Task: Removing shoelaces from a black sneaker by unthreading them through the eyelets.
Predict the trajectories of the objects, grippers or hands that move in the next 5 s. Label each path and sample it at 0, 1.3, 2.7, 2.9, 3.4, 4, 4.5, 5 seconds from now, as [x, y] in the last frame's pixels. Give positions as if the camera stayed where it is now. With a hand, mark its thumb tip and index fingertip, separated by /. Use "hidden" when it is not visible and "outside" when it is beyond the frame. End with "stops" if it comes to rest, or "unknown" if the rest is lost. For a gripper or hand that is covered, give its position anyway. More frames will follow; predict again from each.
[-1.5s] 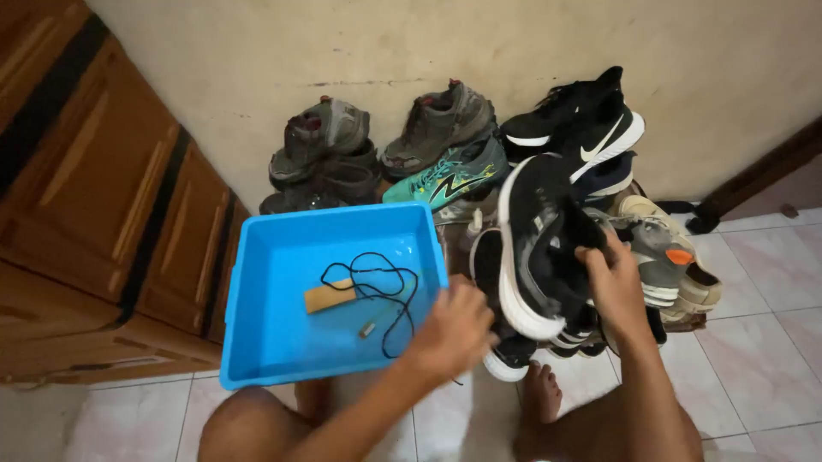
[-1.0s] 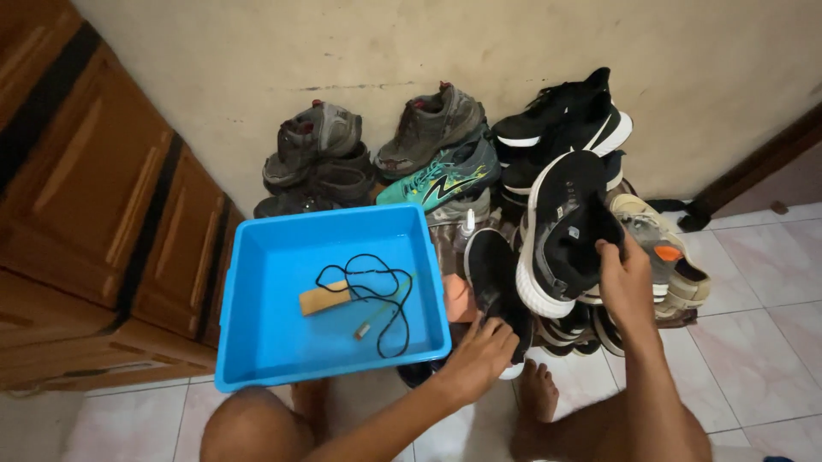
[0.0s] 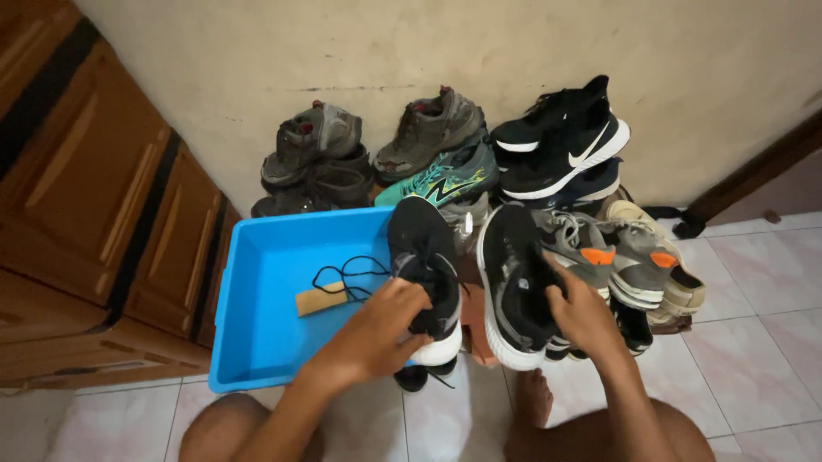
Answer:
black sneaker with white sole, unlaced: [516, 285] [491, 313] stops
black sneaker with white sole, laced: [425, 278] [433, 296] [437, 302] stops
black shoelace: [430, 263] [430, 263] [436, 280] [435, 281] [436, 279] [435, 281] [436, 281] [449, 280]
left hand: [422, 342]/[428, 313] [450, 348]/[433, 336] [413, 287]/[414, 287] [405, 283]/[409, 289] [386, 263]/[395, 263] [407, 270]/[414, 271] [413, 270]/[417, 285] [404, 274]/[402, 292]
right hand: [555, 294]/[547, 259] [453, 299]/[461, 261] [462, 301]/[465, 302] [468, 299]/[470, 302] [483, 280]/[480, 284] [460, 312]/[449, 290] [476, 285]/[471, 292] [505, 264]/[501, 276]

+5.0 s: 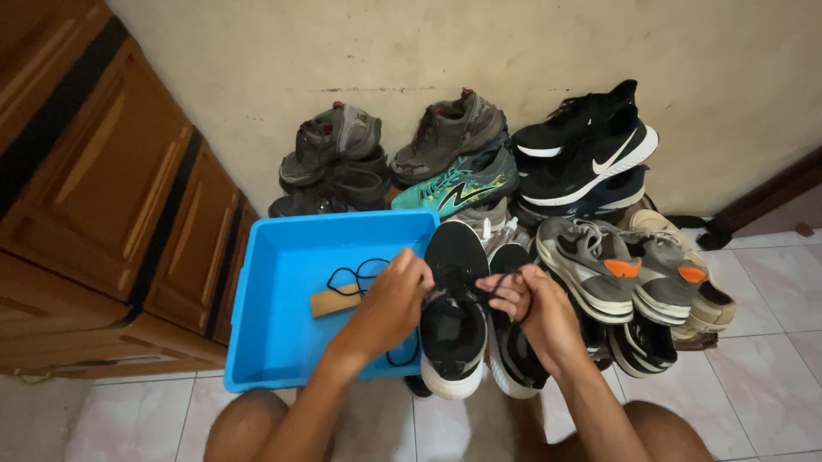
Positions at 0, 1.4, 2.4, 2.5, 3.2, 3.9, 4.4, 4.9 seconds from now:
black shoelace: [473, 285] [461, 293] [485, 291] [493, 289] [472, 288] [464, 287] [458, 291] [456, 289]
left hand: [426, 276]/[423, 294] [435, 308]/[446, 303] [437, 308]/[438, 310] [438, 307]/[438, 309] [440, 307]/[450, 296] [446, 272]/[469, 272] [443, 301]/[442, 297] [439, 289]/[443, 295]
right hand: [528, 270]/[524, 282] [482, 315]/[474, 301] [535, 265]/[516, 269] [565, 251]/[547, 261] [519, 278]/[537, 293] [483, 301]/[472, 294] [471, 299]/[467, 297] [469, 295]/[468, 299]

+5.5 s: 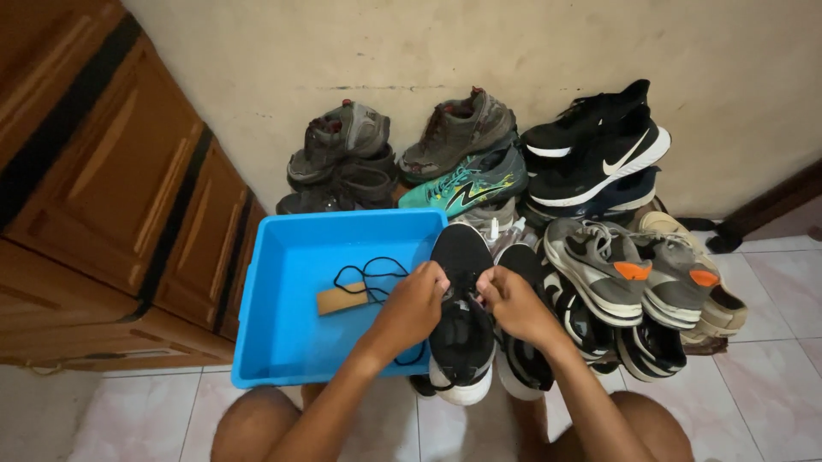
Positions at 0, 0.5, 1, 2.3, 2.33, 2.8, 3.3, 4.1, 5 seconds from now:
right hand: [482, 285]/[476, 292] [486, 290]/[481, 294] [486, 290]/[481, 292] [481, 294]/[484, 299] [483, 292]/[484, 298] [482, 291]/[482, 296] [485, 289]/[487, 299] stops

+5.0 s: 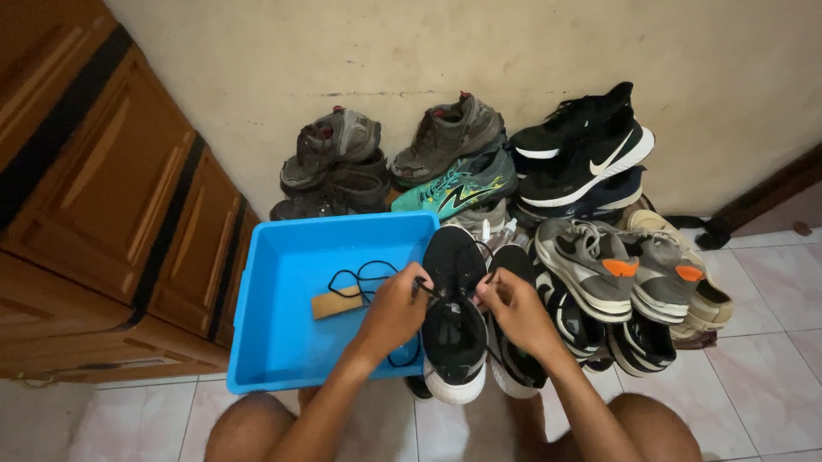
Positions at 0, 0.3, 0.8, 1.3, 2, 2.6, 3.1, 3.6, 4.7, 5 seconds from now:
left hand: [426, 286]/[430, 293] [435, 292]/[432, 297] [427, 287]/[430, 292] [429, 286]/[431, 287] [427, 283]/[429, 292] [437, 294]/[436, 291] [435, 285]/[430, 295] [428, 280]/[430, 288] [447, 283]/[444, 273] [446, 294]/[441, 292]
right hand: [476, 286]/[482, 300] [477, 294]/[476, 296] [477, 288]/[473, 291] [473, 294]/[478, 300] [475, 292]/[474, 291] [470, 299]/[470, 293] [475, 293]/[472, 292] [478, 293]/[475, 289] [508, 278]/[536, 250] [482, 291]/[479, 292]

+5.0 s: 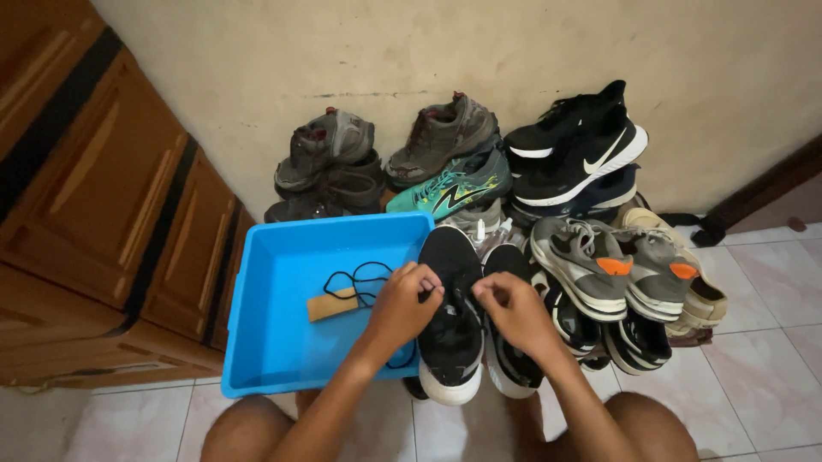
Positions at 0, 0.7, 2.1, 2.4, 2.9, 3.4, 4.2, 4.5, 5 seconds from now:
left hand: [441, 295]/[436, 293] [430, 290]/[432, 292] [430, 280]/[425, 287] [435, 278]/[430, 285] [443, 302]/[435, 288] [425, 303]/[438, 272] [422, 305]/[434, 289] [427, 314]/[432, 288] [426, 315]/[430, 291]
right hand: [478, 292]/[474, 292] [466, 302]/[456, 290] [500, 283]/[471, 277] [462, 295]/[461, 289] [453, 310]/[456, 276] [489, 311]/[481, 278] [492, 311]/[484, 287] [482, 317]/[478, 297] [483, 294]/[473, 298]

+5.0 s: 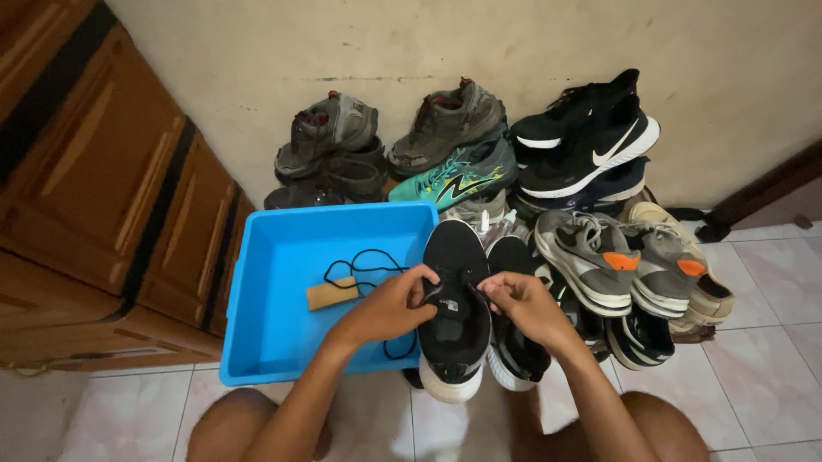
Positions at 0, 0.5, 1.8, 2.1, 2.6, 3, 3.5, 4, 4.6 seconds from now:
left hand: [428, 309]/[433, 284] [436, 288]/[439, 289] [429, 270]/[428, 289] [442, 285]/[437, 290] [429, 271]/[430, 280] [433, 276]/[436, 279] [433, 283]/[435, 280] [432, 282]/[431, 287] [420, 272]/[422, 282]
right hand: [486, 288]/[476, 292] [485, 283]/[480, 280] [480, 301]/[473, 285] [480, 298]/[474, 286] [476, 282]/[468, 280] [475, 286]/[466, 285] [468, 293]/[465, 287] stops

